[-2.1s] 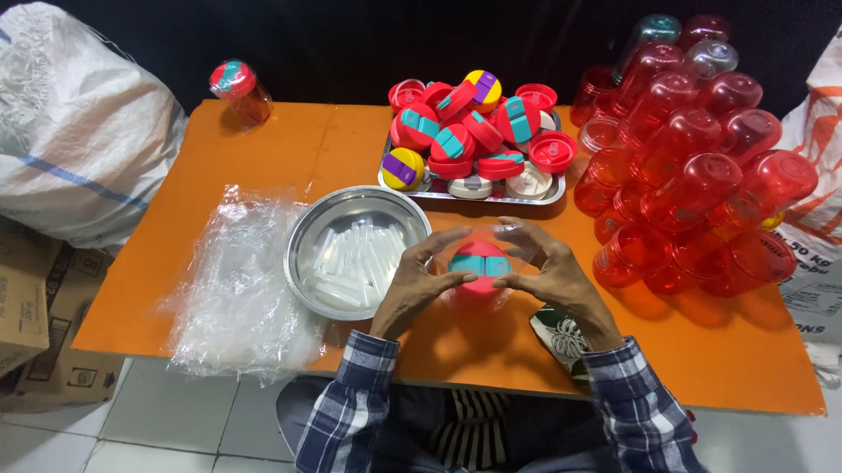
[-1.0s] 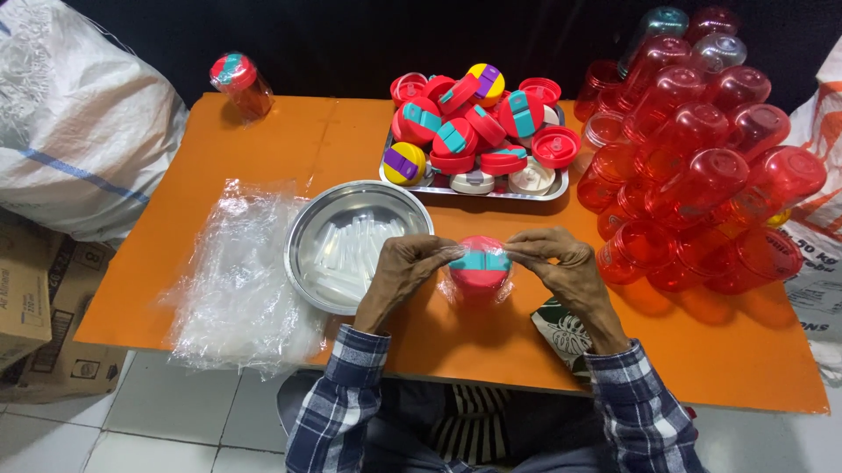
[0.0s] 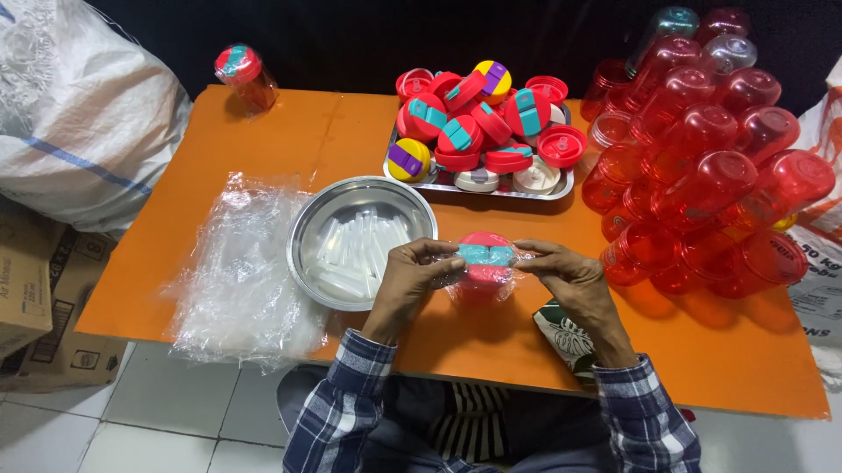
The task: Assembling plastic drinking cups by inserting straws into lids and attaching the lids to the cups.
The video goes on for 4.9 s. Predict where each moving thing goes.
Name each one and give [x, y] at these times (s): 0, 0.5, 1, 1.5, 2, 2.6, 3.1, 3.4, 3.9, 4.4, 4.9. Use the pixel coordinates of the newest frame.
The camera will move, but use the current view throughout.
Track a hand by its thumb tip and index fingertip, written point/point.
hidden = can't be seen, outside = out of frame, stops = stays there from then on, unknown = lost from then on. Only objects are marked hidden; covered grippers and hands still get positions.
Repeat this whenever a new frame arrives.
plastic-wrapped red cup with red and teal lid: [483, 265] [485, 268] [483, 270] [481, 268] [480, 267] [481, 267] [481, 264] [481, 263] [481, 261] [480, 258] [467, 258]
left hand: [464, 261]/[459, 247] [465, 270]/[458, 248] [455, 290]/[456, 250] [455, 289]/[442, 234] [457, 289]/[441, 238] [455, 289]/[444, 244] [456, 287]/[460, 241] [454, 282]/[459, 238] [459, 279]/[461, 238] [458, 276]/[456, 235] [454, 274]/[454, 236]
right hand: [530, 272]/[517, 261] [536, 263]/[522, 287] [509, 285]/[506, 289] [505, 277]/[503, 282] [508, 279]/[505, 283] [512, 280]/[507, 282] [522, 274]/[519, 251] [512, 269]/[503, 244] [506, 264]/[499, 238] [543, 296]/[539, 280] [442, 261]/[455, 208]

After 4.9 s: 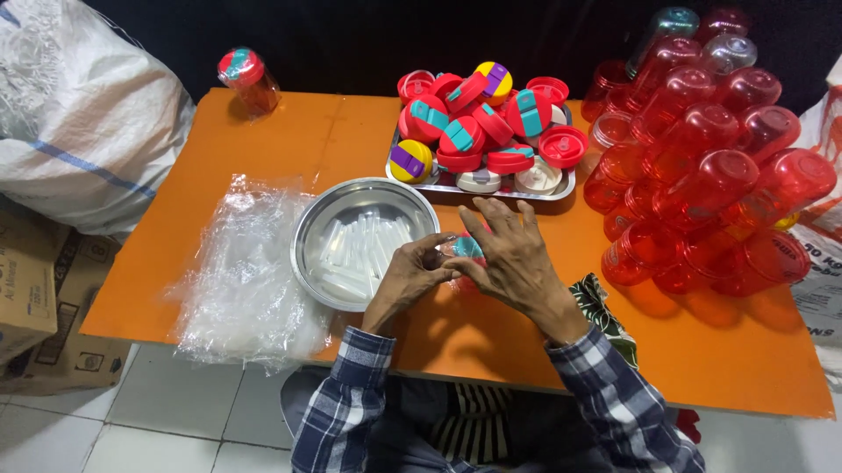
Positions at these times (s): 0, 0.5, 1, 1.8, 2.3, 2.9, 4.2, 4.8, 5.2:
plastic-wrapped red cup with red and teal lid: [471, 258] [473, 257] [474, 253] [474, 254] [485, 261] [486, 258] [482, 260] [404, 203] [330, 124]
left hand: [458, 274]/[458, 237] [447, 279]/[445, 234] [463, 276]/[452, 242] [476, 274]/[450, 245] [459, 262]/[460, 235] [505, 275]/[464, 240] [511, 277]/[454, 232] [443, 213]/[370, 172] [365, 130]/[302, 101]
right hand: [447, 261]/[460, 209] [458, 268]/[476, 220] [457, 262]/[479, 220] [485, 240]/[488, 206] [501, 265]/[508, 236] [520, 269]/[517, 246] [480, 297]/[523, 261] [404, 232]/[437, 189] [359, 160]/[369, 115]

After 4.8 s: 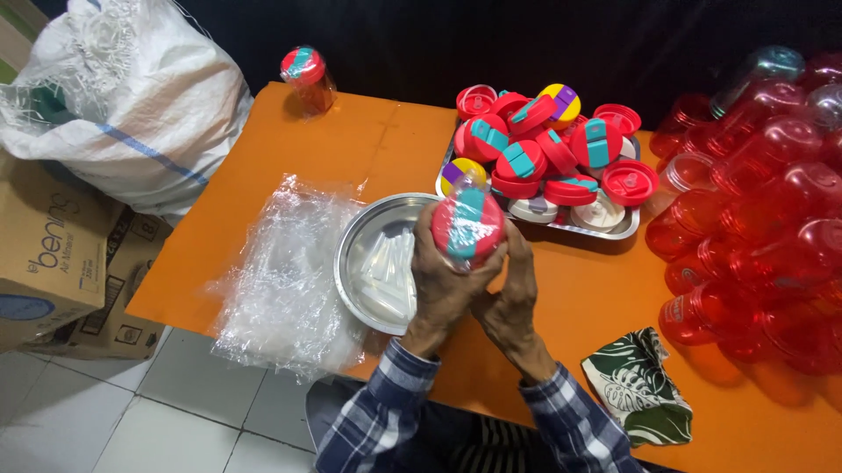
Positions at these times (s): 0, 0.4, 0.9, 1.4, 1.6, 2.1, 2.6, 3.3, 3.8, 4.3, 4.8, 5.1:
plastic-wrapped red cup with red and teal lid: [466, 234] [399, 144] [369, 121] [359, 105] [358, 108] [355, 99] [353, 101] [353, 90] [348, 83] stops
left hand: [507, 250]/[436, 199] [432, 151]/[371, 115] [390, 121]/[350, 94] [377, 102]/[341, 81] [375, 107]/[341, 81] [369, 105]/[332, 72] [370, 127]/[331, 114] [362, 124]/[353, 132] [364, 106]/[361, 104] [357, 100]/[355, 99] [358, 107]/[356, 102] [358, 123]/[361, 119]
right hand: [460, 262]/[504, 224] [417, 177]/[436, 135] [375, 160]/[389, 146] [372, 179]/[382, 163] [373, 180]/[386, 172] [374, 187]/[379, 175] [378, 186]/[380, 174] [368, 186]/[383, 185] [377, 189]/[383, 186] [362, 181]/[382, 186] [366, 180]/[382, 183] [364, 164]/[383, 172]

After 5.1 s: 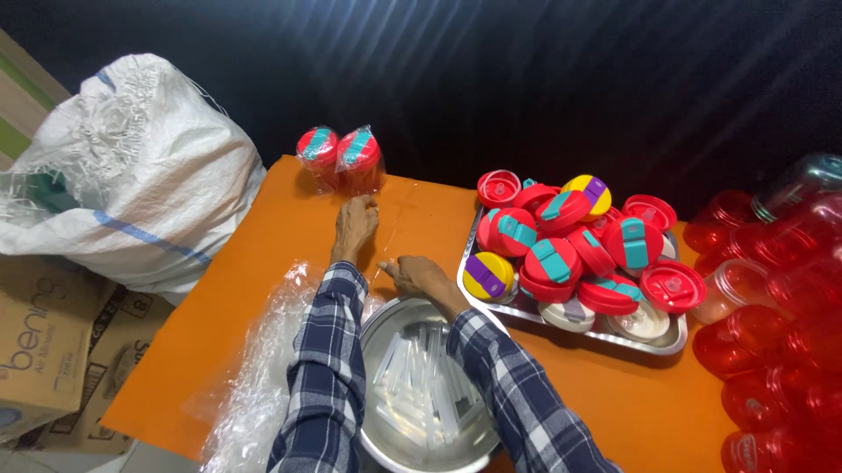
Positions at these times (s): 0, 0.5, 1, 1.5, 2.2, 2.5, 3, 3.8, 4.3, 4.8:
left hand: [373, 210]/[376, 205] [428, 250]/[422, 257] [555, 377]/[553, 366] [606, 445]/[608, 428] [604, 448]/[599, 458] outside outside outside outside outside
right hand: [380, 264]/[399, 267] [430, 284]/[423, 281] [554, 348]/[548, 342] [602, 406]/[592, 399] [606, 424]/[600, 407] [663, 463]/[661, 443] outside outside outside outside/[752, 472]

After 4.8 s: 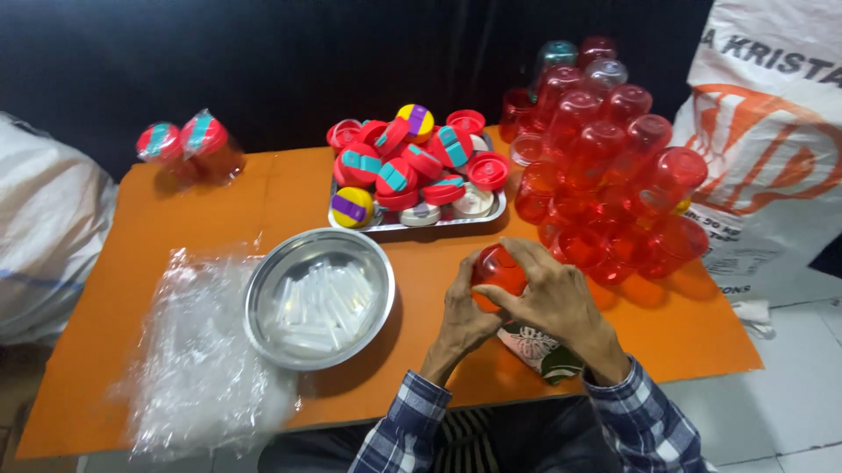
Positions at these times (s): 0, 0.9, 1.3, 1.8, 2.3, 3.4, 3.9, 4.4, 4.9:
translucent red plastic cup: [499, 276] [443, 294] [433, 293] [446, 301] [450, 306] [449, 317] [445, 315] stops
green and white leaf-patterned cloth: [541, 349] [498, 322] [462, 328] [448, 308] [455, 307] [451, 316] [444, 317] [440, 314] [449, 311]
left hand: [519, 303]/[492, 246] [431, 288]/[436, 275] [414, 283]/[430, 277] [435, 294]/[444, 279] [429, 293]/[430, 286] [431, 291]/[430, 292] [414, 298]/[431, 275] [423, 304]/[436, 288] [432, 299]/[439, 288]
right hand: [482, 288]/[500, 241] [490, 323]/[496, 314] [468, 336]/[465, 317] [453, 327]/[428, 309] [449, 335]/[442, 328] [425, 363]/[432, 308] [419, 367]/[424, 313] [468, 321]/[412, 316] [453, 335]/[440, 355]

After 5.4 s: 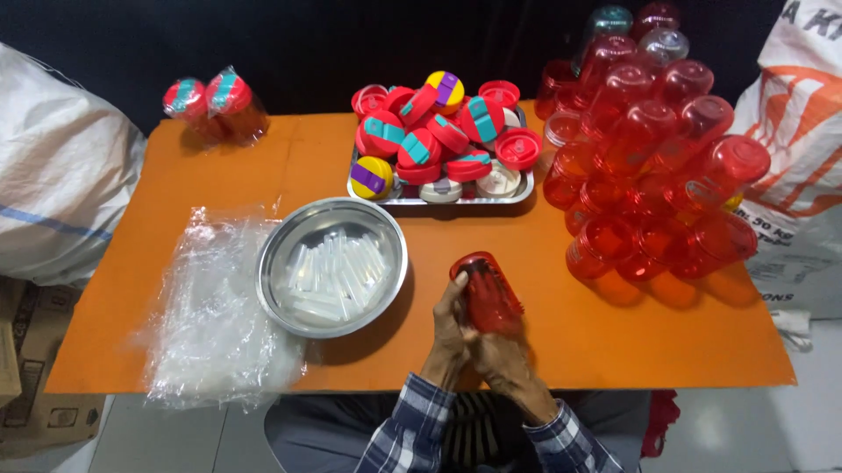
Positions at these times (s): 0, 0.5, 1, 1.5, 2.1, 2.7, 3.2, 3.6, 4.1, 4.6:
translucent red plastic cup: [487, 294] [486, 295] [476, 296] [458, 274] [450, 303] [452, 285] [459, 300] [447, 314] [449, 286] [449, 292]
green and white leaf-patterned cloth: [485, 292] [484, 293] [475, 294] [473, 318] [453, 270] [474, 271] [483, 262] [459, 253] [482, 283] [477, 271]
left hand: [466, 274]/[490, 271] [454, 303]/[475, 275] [444, 286]/[470, 275] [443, 265]/[452, 261] [447, 280]/[463, 278] [439, 277]/[450, 272] [433, 288]/[441, 264] [436, 302]/[456, 273] [425, 280]/[438, 258] [429, 276]/[439, 258]
right hand: [460, 342]/[462, 292] [450, 343]/[465, 288] [470, 309]/[463, 291] [466, 319]/[463, 315] [444, 304]/[429, 291] [471, 312]/[461, 288] [495, 265]/[477, 246] [458, 294]/[440, 271] [484, 318]/[489, 277] [478, 300]/[466, 267]

